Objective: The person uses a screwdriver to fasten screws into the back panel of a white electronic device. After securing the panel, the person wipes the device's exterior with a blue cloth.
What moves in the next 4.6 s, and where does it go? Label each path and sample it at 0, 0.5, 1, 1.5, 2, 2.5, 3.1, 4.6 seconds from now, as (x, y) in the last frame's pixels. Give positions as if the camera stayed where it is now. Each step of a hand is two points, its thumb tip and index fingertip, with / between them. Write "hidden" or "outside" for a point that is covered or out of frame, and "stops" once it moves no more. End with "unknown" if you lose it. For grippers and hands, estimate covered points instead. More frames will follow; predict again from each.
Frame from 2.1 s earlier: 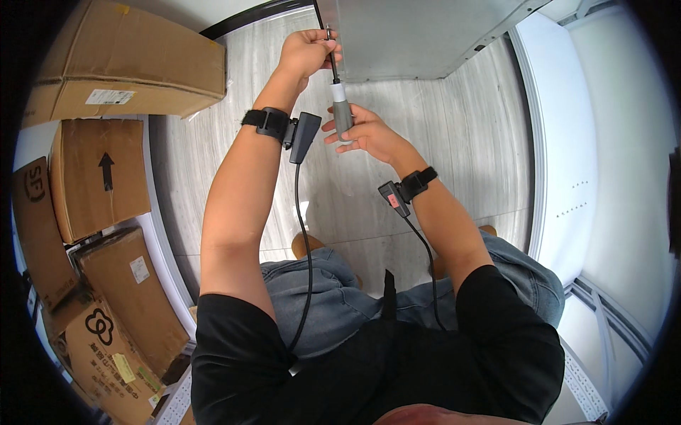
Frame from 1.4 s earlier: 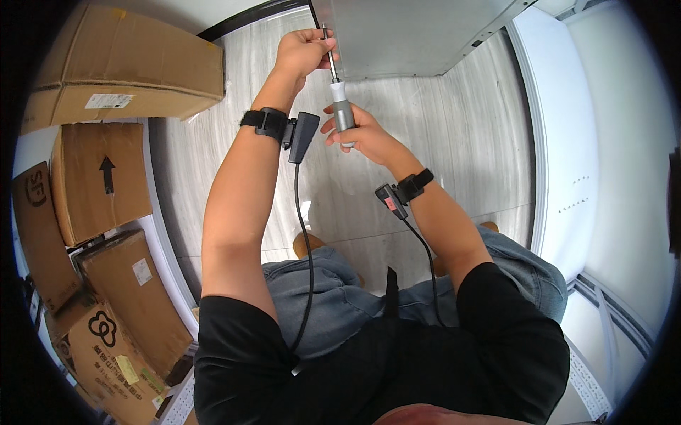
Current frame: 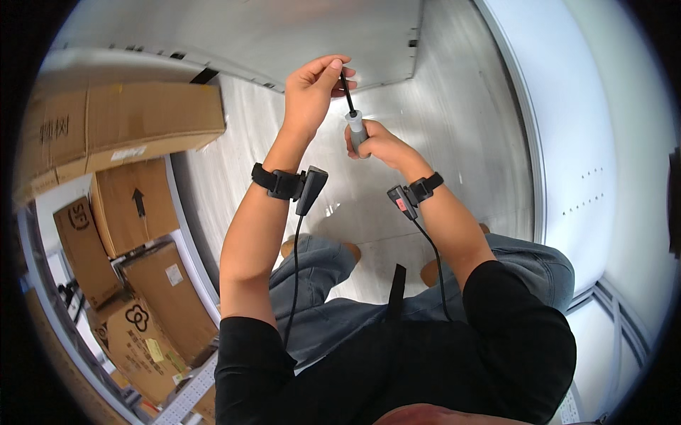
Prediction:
gray-handled screwdriver: (354, 119) (478, 126) (508, 200) (495, 193) (475, 166) (430, 138) (411, 139) (423, 141)
small metal screw: (342, 66) (497, 81) (540, 153) (539, 143) hidden hidden hidden hidden
left hand: (336, 59)/(347, 58) (499, 75)/(500, 78) (538, 151)/(537, 150) (536, 142)/(536, 140) (511, 116)/(509, 115) (432, 87)/(438, 91) (411, 100)/(414, 99) (429, 105)/(429, 104)
right hand: (359, 153)/(348, 141) (461, 145)/(461, 136) (491, 205)/(495, 200) (476, 198)/(481, 192) (457, 179)/(461, 171) (420, 162)/(419, 153) (409, 153)/(406, 152) (427, 154)/(416, 154)

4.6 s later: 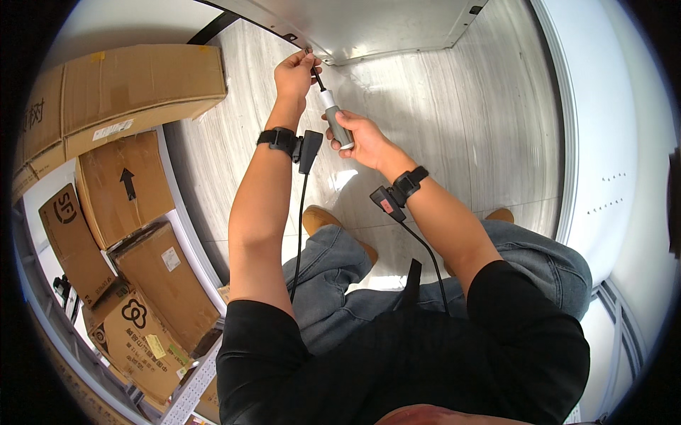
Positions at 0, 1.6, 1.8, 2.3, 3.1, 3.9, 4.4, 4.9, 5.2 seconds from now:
gray-handled screwdriver: (327, 99) (319, 101) (321, 101) (321, 101) (323, 101) (323, 102) (322, 103) (324, 103) (333, 112)
left hand: (311, 54)/(314, 53) (312, 56)/(302, 53) (314, 56)/(306, 53) (315, 57)/(305, 52) (318, 58)/(306, 52) (315, 57)/(305, 52) (301, 49)/(307, 52) (298, 49)/(306, 50) (306, 57)/(314, 54)
right hand: (337, 111)/(325, 118) (314, 139)/(324, 123) (315, 140)/(322, 123) (319, 140)/(326, 122) (318, 143)/(327, 123) (318, 144)/(323, 123) (319, 142)/(328, 125) (323, 141)/(336, 124) (338, 145)/(341, 133)

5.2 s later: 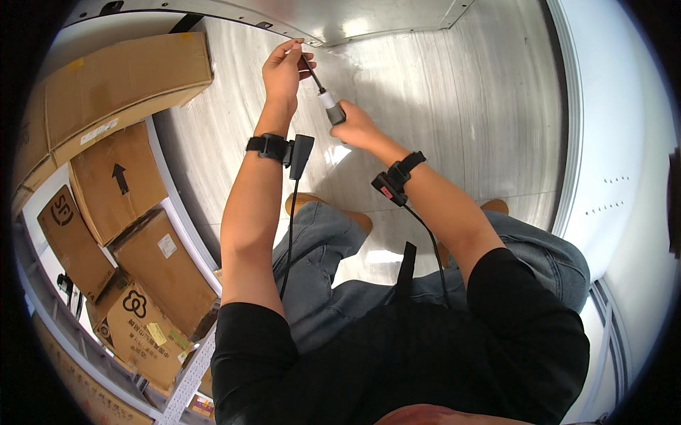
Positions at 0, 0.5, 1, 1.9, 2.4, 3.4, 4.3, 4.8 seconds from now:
gray-handled screwdriver: (326, 99) (405, 94) (429, 122) (448, 113) (401, 87) (348, 89) stops
small metal screw: (299, 45) (415, 39) (457, 68) (495, 53) stops
left hand: (297, 45)/(306, 41) (415, 33)/(419, 39) (454, 66)/(454, 69) (490, 50)/(488, 48) (392, 37)/(401, 44) (325, 54)/(330, 50) (335, 58)/(328, 57) (328, 61)/(326, 57)
right hand: (331, 131)/(334, 119) (390, 126)/(388, 116) (410, 137)/(412, 130) (424, 127)/(428, 120) (391, 115)/(391, 109) (353, 107)/(355, 109) (354, 120)/(365, 103) (357, 123)/(360, 108)

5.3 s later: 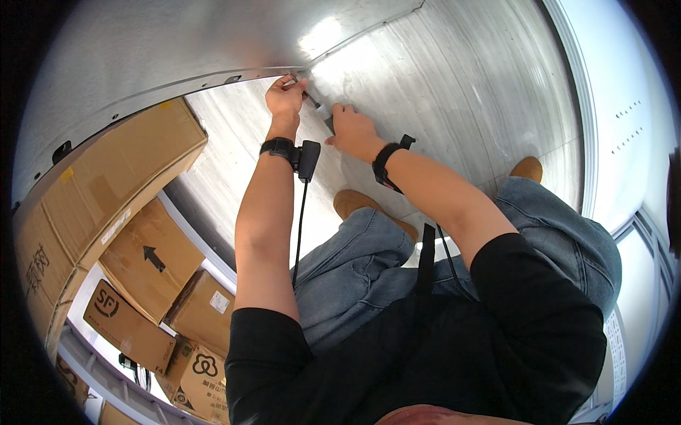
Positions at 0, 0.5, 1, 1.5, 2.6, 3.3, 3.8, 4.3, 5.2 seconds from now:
gray-handled screwdriver: (322, 112) (324, 111) (323, 112) (321, 114) (377, 101) (499, 124) (484, 124) (430, 92) (365, 100)
small metal screw: (292, 74) (290, 74) (289, 75) (291, 76) (348, 57) (574, 96) (565, 95) hidden hidden
left hand: (305, 81)/(297, 76) (307, 82)/(298, 78) (306, 81)/(298, 76) (303, 80)/(299, 76) (347, 50)/(353, 51) (573, 96)/(572, 92) (565, 100)/(566, 96) (433, 40)/(428, 42) (338, 72)/(345, 70)
right hand: (333, 141)/(340, 116) (330, 138)/(339, 115) (335, 136)/(339, 117) (330, 139)/(336, 117) (382, 124)/(389, 110) (487, 134)/(492, 133) (473, 134)/(478, 134) (429, 109)/(429, 102) (380, 110)/(377, 113)

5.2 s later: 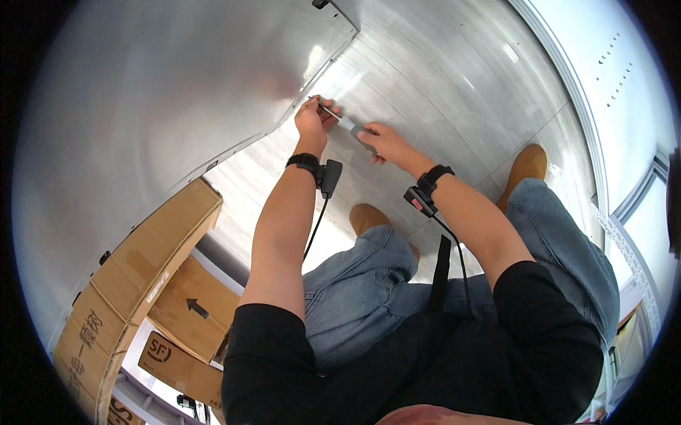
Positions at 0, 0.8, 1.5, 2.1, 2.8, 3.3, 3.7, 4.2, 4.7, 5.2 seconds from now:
gray-handled screwdriver: (346, 123) (332, 129) stops
left hand: (312, 100)/(320, 96) (302, 107)/(303, 103) stops
right hand: (359, 132)/(361, 134) (349, 135)/(345, 141) (351, 133)/(345, 144) (344, 138)/(342, 145) (342, 152)/(350, 139) (354, 155)/(355, 136) (349, 163)/(353, 139) (349, 158)/(353, 139) (340, 153)/(341, 148) (340, 157)/(348, 139)

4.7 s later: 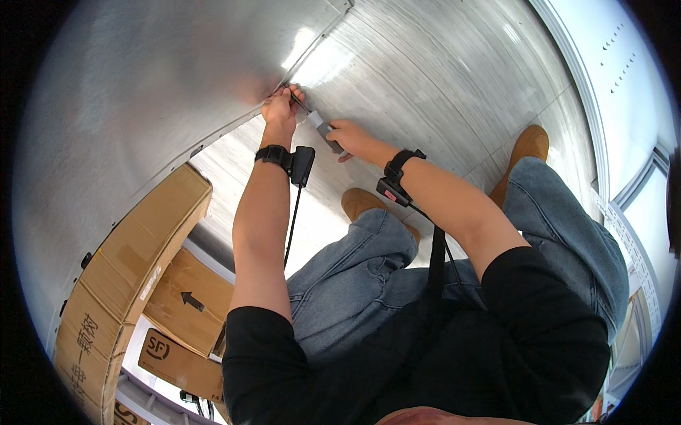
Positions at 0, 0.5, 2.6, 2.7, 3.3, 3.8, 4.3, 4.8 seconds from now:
right hand: (324, 139)/(326, 134) (324, 143)/(333, 124) (324, 135)/(326, 132) (323, 135)/(326, 132) (326, 140)/(333, 122) stops

